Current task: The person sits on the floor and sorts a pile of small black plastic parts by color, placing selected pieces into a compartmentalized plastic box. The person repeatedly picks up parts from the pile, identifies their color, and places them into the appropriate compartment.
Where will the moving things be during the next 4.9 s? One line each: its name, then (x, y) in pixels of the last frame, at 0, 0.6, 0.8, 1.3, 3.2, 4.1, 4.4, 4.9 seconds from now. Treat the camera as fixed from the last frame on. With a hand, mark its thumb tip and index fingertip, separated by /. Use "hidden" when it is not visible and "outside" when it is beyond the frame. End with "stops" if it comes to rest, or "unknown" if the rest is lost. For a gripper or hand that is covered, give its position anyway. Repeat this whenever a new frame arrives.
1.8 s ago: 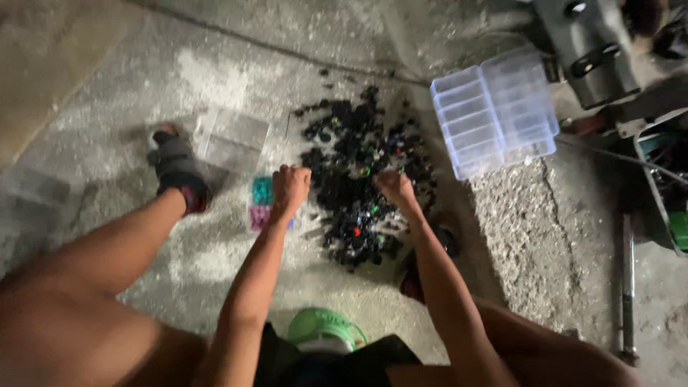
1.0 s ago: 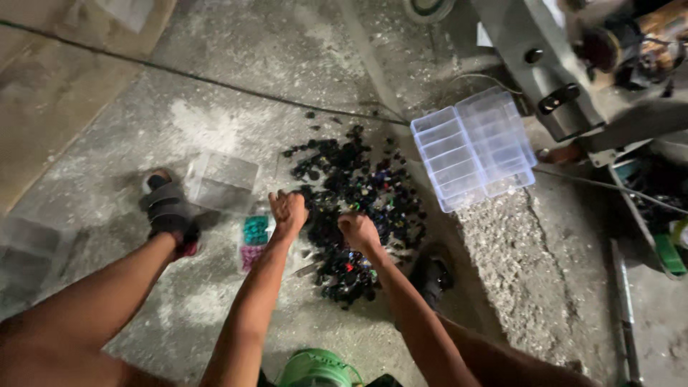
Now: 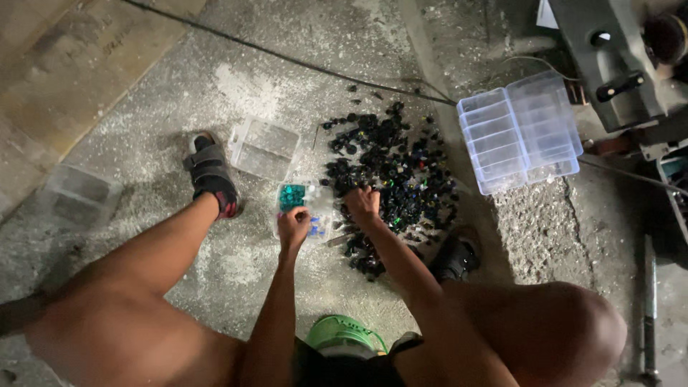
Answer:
small purple plastic clip: hidden (356, 195) (352, 199) (321, 217) hidden hidden hidden hidden
left hand: (310, 208)/(309, 204) (333, 198)/(333, 190) (351, 205)/(351, 191) (328, 213)/(324, 208) (338, 217)/(339, 211) (229, 181)/(222, 186) (227, 180)/(221, 185) (231, 175)/(227, 180)
right hand: (347, 197)/(349, 200) (348, 189)/(350, 189) (351, 190)/(346, 195) (361, 204)/(359, 207) (426, 188)/(424, 181) (364, 191)/(365, 184) (359, 189)/(365, 186) (356, 192)/(364, 189)

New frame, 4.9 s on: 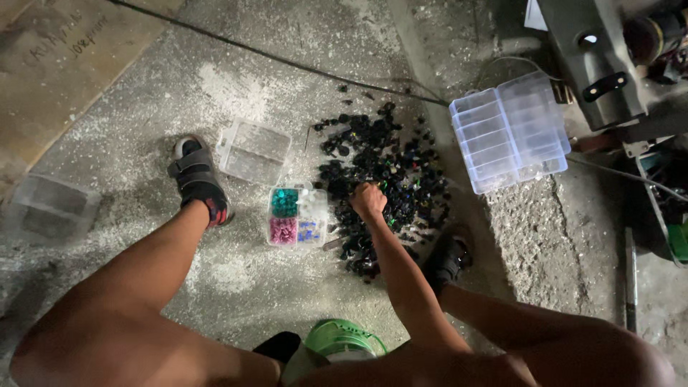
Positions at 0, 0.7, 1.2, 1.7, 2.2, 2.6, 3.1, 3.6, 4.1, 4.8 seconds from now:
small blue plastic clip: hidden (371, 201) (347, 214) (323, 212) hidden hidden hidden hidden hidden hidden
left hand: (222, 179)/(217, 184) (365, 213)/(366, 196) (343, 216)/(341, 209) (327, 209)/(326, 206) (340, 191)/(338, 190) (341, 183)/(339, 185) (332, 199)/(325, 199) (311, 221)/(309, 215) (310, 211)/(309, 206) (317, 213)/(317, 208)
right hand: (349, 193)/(357, 190) (375, 198)/(371, 199) (350, 212)/(349, 220) (377, 212)/(371, 214) (376, 212)/(372, 213) (377, 212)/(374, 215) (397, 208)/(388, 208) (409, 203)/(408, 201) (412, 184)/(409, 178) (410, 183)/(411, 183)

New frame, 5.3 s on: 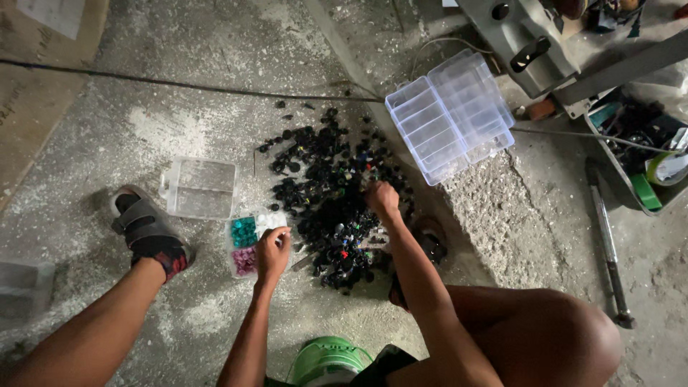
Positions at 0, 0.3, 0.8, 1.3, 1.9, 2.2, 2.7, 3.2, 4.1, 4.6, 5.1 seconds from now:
small blue plastic clip: hidden (373, 184) (339, 218) (273, 253) hidden hidden hidden hidden hidden hidden hidden
left hand: (287, 233)/(287, 228) (304, 219)/(305, 213) (339, 219)/(337, 209) (280, 249)/(280, 240) (310, 249)/(309, 244) (316, 256)/(316, 250) (322, 258)/(323, 253) (328, 257)/(329, 254) (331, 264)/(331, 259) (322, 265)/(321, 263) (327, 251)/(326, 247)
right hand: (365, 185)/(368, 187) (371, 176)/(368, 177) (337, 208)/(335, 209) (337, 202)/(336, 205) (357, 228)/(357, 219) (366, 222)/(368, 228) (351, 242)/(352, 235) (359, 233)/(356, 233) (369, 226)/(368, 228) (390, 194)/(391, 193) (390, 194)/(389, 197)

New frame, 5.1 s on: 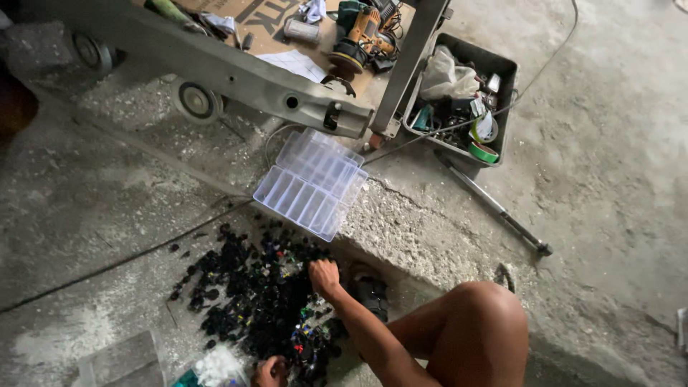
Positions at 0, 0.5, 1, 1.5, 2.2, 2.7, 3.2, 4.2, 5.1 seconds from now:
small blue plastic clip: hidden (309, 277) (267, 338) outside hidden hidden hidden hidden hidden
left hand: (287, 352)/(285, 348) (278, 339)/(275, 330) (268, 337)/(264, 326) (236, 379)/(220, 365) (244, 367)/(239, 357) (258, 361)/(254, 350) (277, 344)/(270, 331) (228, 381)/(225, 376) (219, 375)/(216, 366)
right hand: (307, 265)/(310, 269) (300, 281)/(302, 282) (265, 335)/(258, 343) (323, 298)/(323, 292) (300, 316)/(296, 310) (301, 320)/(300, 311) (291, 315)/(286, 321) (315, 290)/(313, 284) (309, 289)/(313, 288)

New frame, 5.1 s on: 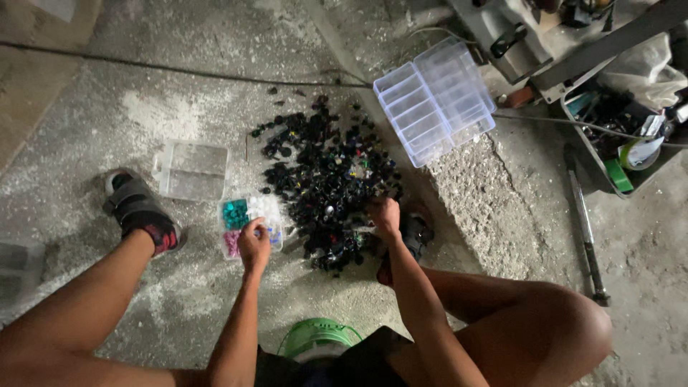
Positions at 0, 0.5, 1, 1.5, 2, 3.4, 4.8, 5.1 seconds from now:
left hand: (262, 219)/(263, 211) (340, 218)/(343, 203) (327, 223)/(318, 198) (321, 232)/(317, 214) (321, 232)/(321, 221) (257, 225)/(256, 211) (235, 218)/(233, 211) (233, 221)/(231, 214)
right hand: (365, 199)/(368, 201) (354, 206)/(348, 213) (366, 207)/(368, 203) (369, 198)/(375, 202) (370, 200)/(375, 209) (378, 198)/(381, 201) (375, 206)/(378, 208) (383, 203)/(381, 200)

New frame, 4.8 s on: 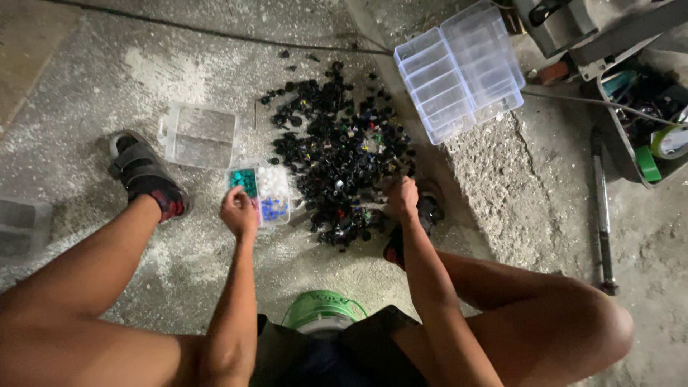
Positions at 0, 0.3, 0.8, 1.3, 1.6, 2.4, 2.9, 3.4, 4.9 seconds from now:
small colored plastic clip: hidden hidden (370, 183) (315, 191) (289, 205) hidden hidden hidden hidden
small dark plastic clip: hidden hidden hidden hidden hidden hidden (372, 156) (350, 168) (255, 194)
left hand: (242, 187)/(241, 180) (240, 190)/(238, 182) (309, 191)/(306, 180) (312, 195)/(311, 186) (296, 198)/(291, 203) (269, 195)/(266, 189) (277, 188)/(275, 181) (343, 181)/(341, 163) (257, 183)/(257, 182)
right hand: (386, 182)/(389, 184) (394, 180)/(392, 176) (368, 176)/(365, 179) (313, 193)/(308, 193) (327, 177)/(321, 176) (371, 154)/(371, 150) (369, 151)/(367, 153) (363, 159)/(357, 164) (371, 149)/(375, 148)

